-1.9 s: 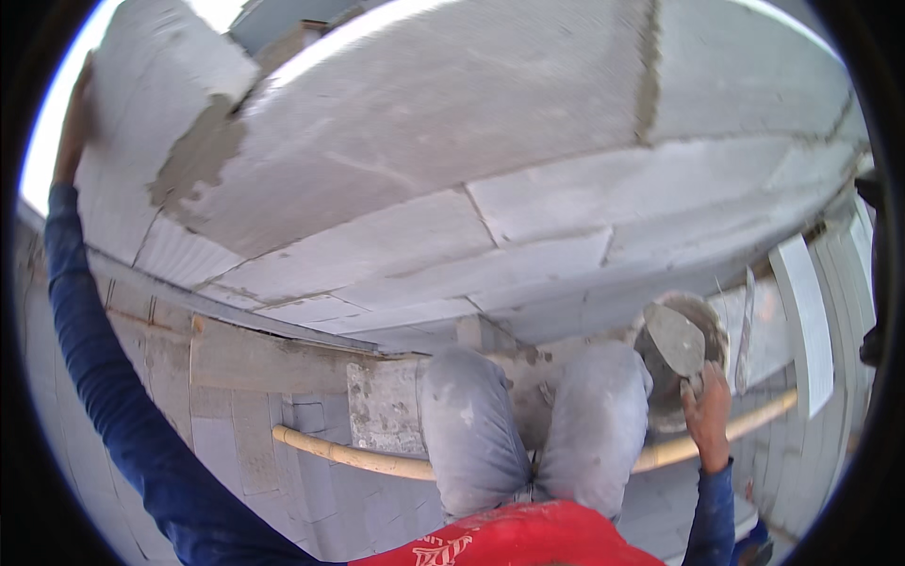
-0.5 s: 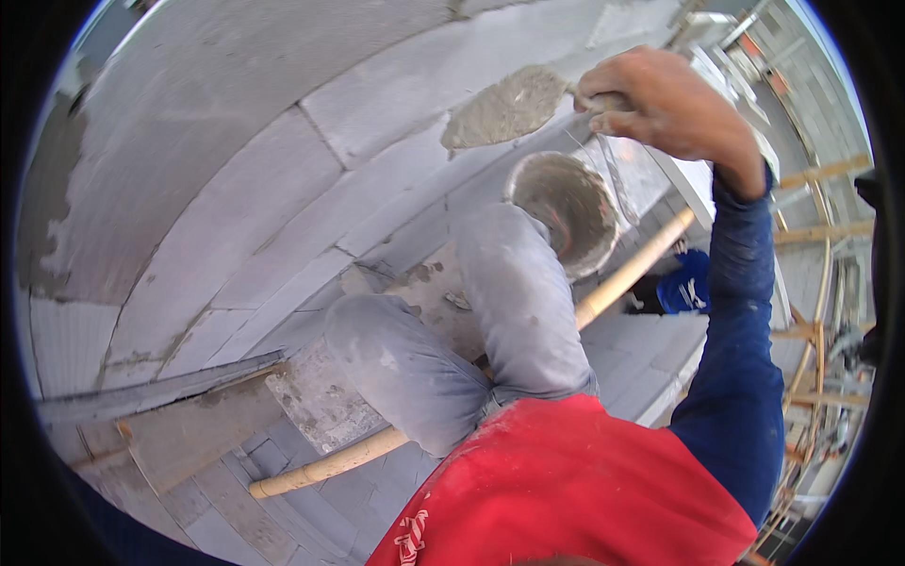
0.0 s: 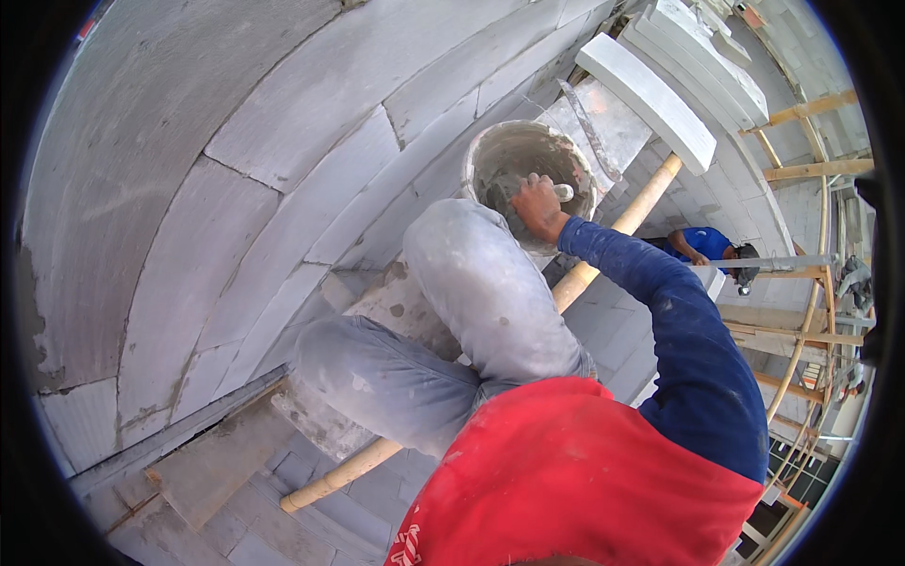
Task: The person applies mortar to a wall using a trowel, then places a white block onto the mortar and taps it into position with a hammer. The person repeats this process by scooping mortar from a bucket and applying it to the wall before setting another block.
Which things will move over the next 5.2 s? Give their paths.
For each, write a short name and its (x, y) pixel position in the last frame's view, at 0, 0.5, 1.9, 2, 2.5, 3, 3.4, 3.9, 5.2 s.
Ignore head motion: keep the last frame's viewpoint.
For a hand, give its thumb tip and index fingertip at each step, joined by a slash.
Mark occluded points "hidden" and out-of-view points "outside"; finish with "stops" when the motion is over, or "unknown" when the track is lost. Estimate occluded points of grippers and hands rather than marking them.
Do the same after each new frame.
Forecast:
metal masonry trowel: (512, 190) (507, 164) (71, 344) (51, 360) (47, 355) (46, 342) (40, 329) (91, 362) (43, 246)
right hand: (526, 206)/(528, 203) (539, 190)/(536, 174) (96, 349)/(128, 328) (81, 371)/(104, 339) (79, 366)/(101, 347) (81, 352)/(94, 328) (74, 350)/(100, 326) (118, 369)/(127, 347) (57, 217)/(60, 252)

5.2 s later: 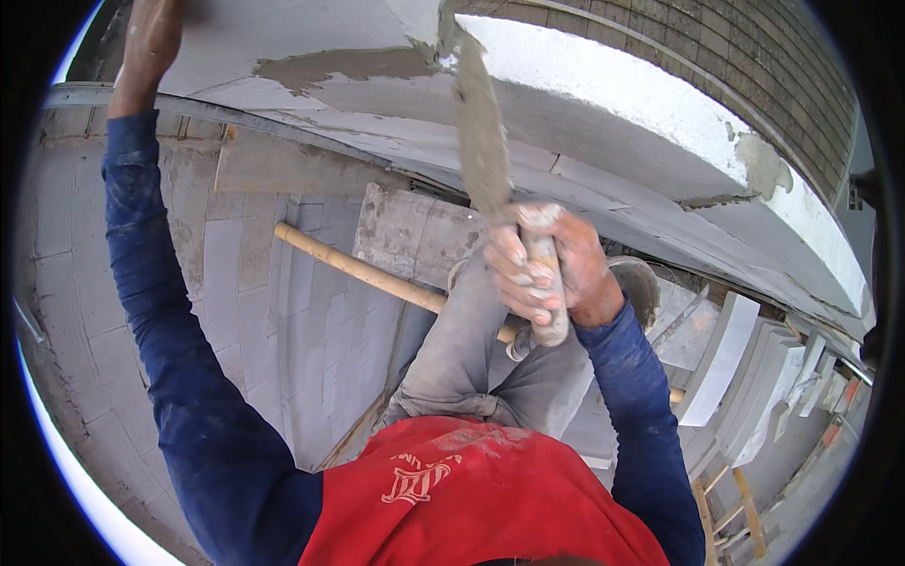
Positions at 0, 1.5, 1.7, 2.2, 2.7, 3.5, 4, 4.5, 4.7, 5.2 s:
metal masonry trowel: (489, 163) outside (516, 46) (354, 39) (677, 10) outside outside outside (514, 14) (508, 11)
left hand: outside outside outside outside outside outside outside (128, 111)/(125, 98) (199, 215)/(190, 198) (299, 343)/(296, 341)
right hand: (530, 212)/(529, 255) outside (707, 140)/(712, 107) (559, 46)/outside (756, 46)/outside outside outside outside (616, 14)/outside outside

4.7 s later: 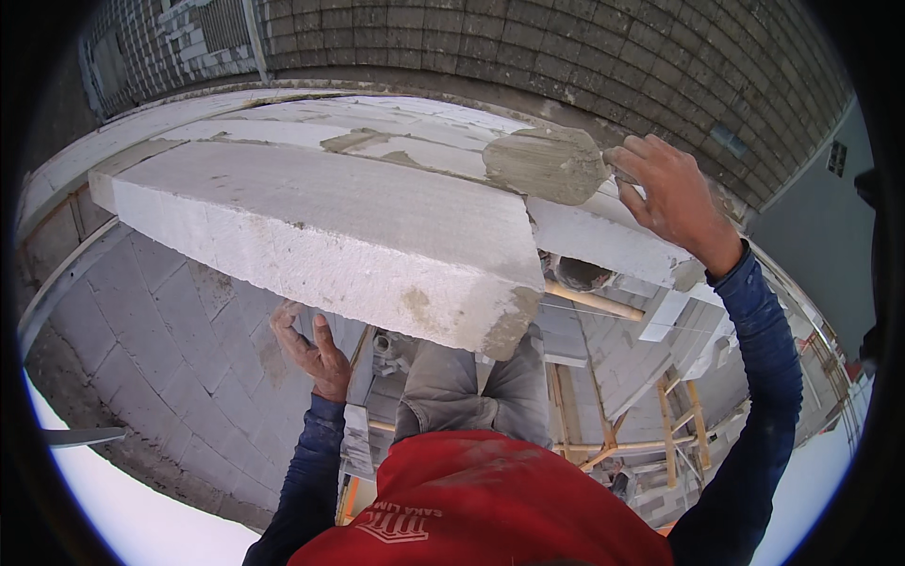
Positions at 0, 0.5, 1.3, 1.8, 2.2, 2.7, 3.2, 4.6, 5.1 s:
metal masonry trowel: (554, 164) (551, 167) (394, 142) (311, 106) (307, 124) (435, 160) (751, 369) (577, 385) (576, 365)
left hand: (318, 320)/(297, 306) (374, 339)/(366, 334) (394, 338)/(390, 334) (396, 335)/(399, 332) (402, 357)/(407, 355) (377, 317)/(380, 311) (404, 258)/(405, 239) unknown
right hand: (631, 191)/(617, 160) (625, 169)/(607, 151) (486, 128)/(472, 116) (377, 83)/(366, 75) (356, 92)/(340, 88) (504, 156)/(496, 148) (715, 398)/(731, 394) (554, 385)/(551, 384) (553, 369)/(551, 370)

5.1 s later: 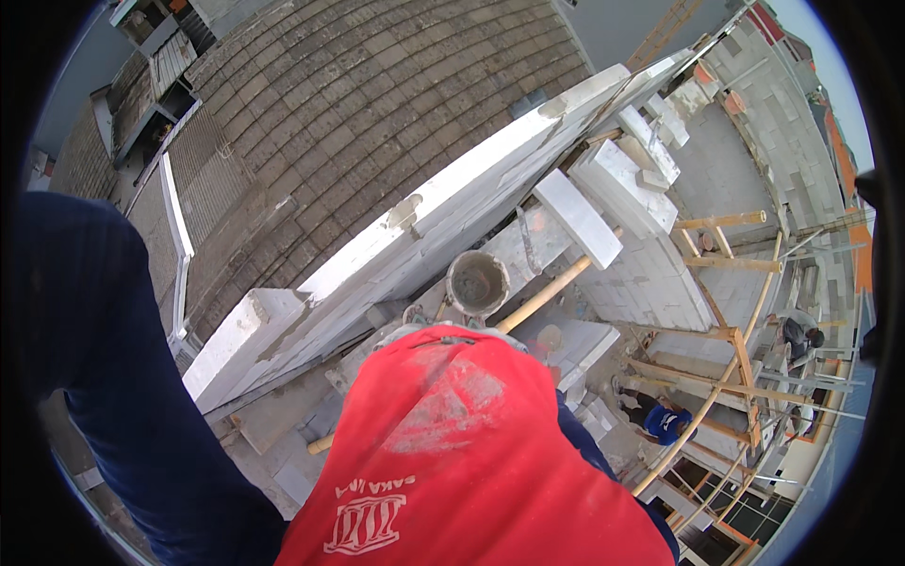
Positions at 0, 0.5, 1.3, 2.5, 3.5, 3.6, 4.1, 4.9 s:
metal masonry trowel: (549, 340) (535, 333) (492, 435) (535, 274) (540, 261) (545, 262) (553, 253) (546, 305)
mortar-stained plastic bucket: (478, 283) (478, 283) (460, 291) (512, 261) (553, 229) (551, 229) (549, 236) (517, 259)
right hand: (535, 361)/(541, 364) (517, 358)/(524, 363) (470, 449)/(480, 455) (549, 307)/(555, 297) (570, 296)/(567, 284) (577, 293)/(574, 279) (582, 284)/(580, 279) (594, 347)/(583, 322)

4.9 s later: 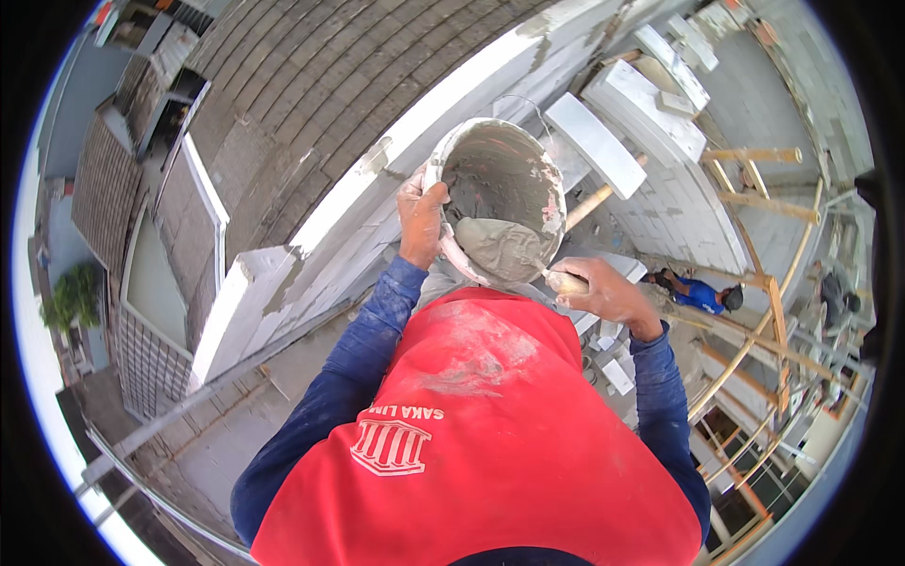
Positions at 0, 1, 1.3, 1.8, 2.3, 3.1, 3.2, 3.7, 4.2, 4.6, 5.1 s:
metal masonry trowel: (509, 252) (408, 177) (401, 219) (374, 244) (357, 275) (437, 219) (442, 234) (444, 292) (465, 168) (447, 153) (419, 251)
mortar-stained plastic bucket: (493, 198) (361, 326) (346, 347) (342, 358) (345, 357) (371, 304) (380, 293) (423, 254) (409, 268) (394, 292) (391, 272)
left hand: (444, 184)/(443, 162) (329, 368)/(321, 354) (317, 391)/(313, 379) (319, 407)/(314, 396) (320, 403)/(315, 393) (337, 342)/(333, 331) (346, 327)/(339, 314) (397, 266)/(390, 247) (371, 295)/(366, 280) (358, 323)/(354, 311) (362, 301)/(356, 287)
right hand: (563, 301)/(554, 270) (418, 216)/(424, 211) (403, 246)/(410, 238) (382, 265)/(383, 250) (379, 284)/(379, 273) (452, 244)/(452, 230) (465, 252)/(462, 239) (467, 305)/(477, 301) (479, 202)/(480, 212) (444, 180)/(451, 179) (453, 261)/(455, 249)

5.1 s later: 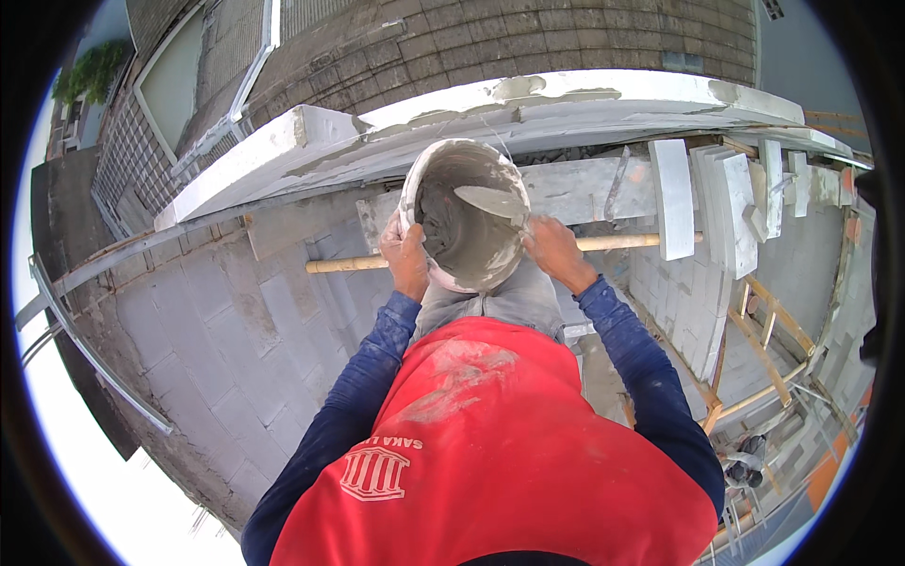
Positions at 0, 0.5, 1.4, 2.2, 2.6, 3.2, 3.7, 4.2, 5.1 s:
metal masonry trowel: (495, 204) (473, 258) (403, 94) (515, 98) (421, 117) (421, 261) (507, 50) (559, 79) (388, 268)
mortar-stained plastic bucket: (464, 215) (445, 229) (364, 250) (352, 246) (363, 249) (386, 234) (365, 251) (365, 259) (358, 247)
left hand: (416, 227)/(415, 207) (433, 223)/(429, 201) (334, 280)/(329, 272) (326, 291)/(323, 291) (332, 293)/(321, 279) (338, 273)/(320, 247) (324, 296)/(314, 283) (328, 306)/(325, 306) (316, 290)/(299, 266)
right hand: (522, 236)/(529, 224) (477, 272)/(490, 266) (438, 86)/(447, 80) (536, 88)/(541, 83) (476, 130)/(484, 114) (462, 253)/(477, 249) (551, 69)/(562, 65) (601, 89)/(607, 82) (425, 258)/(431, 247)

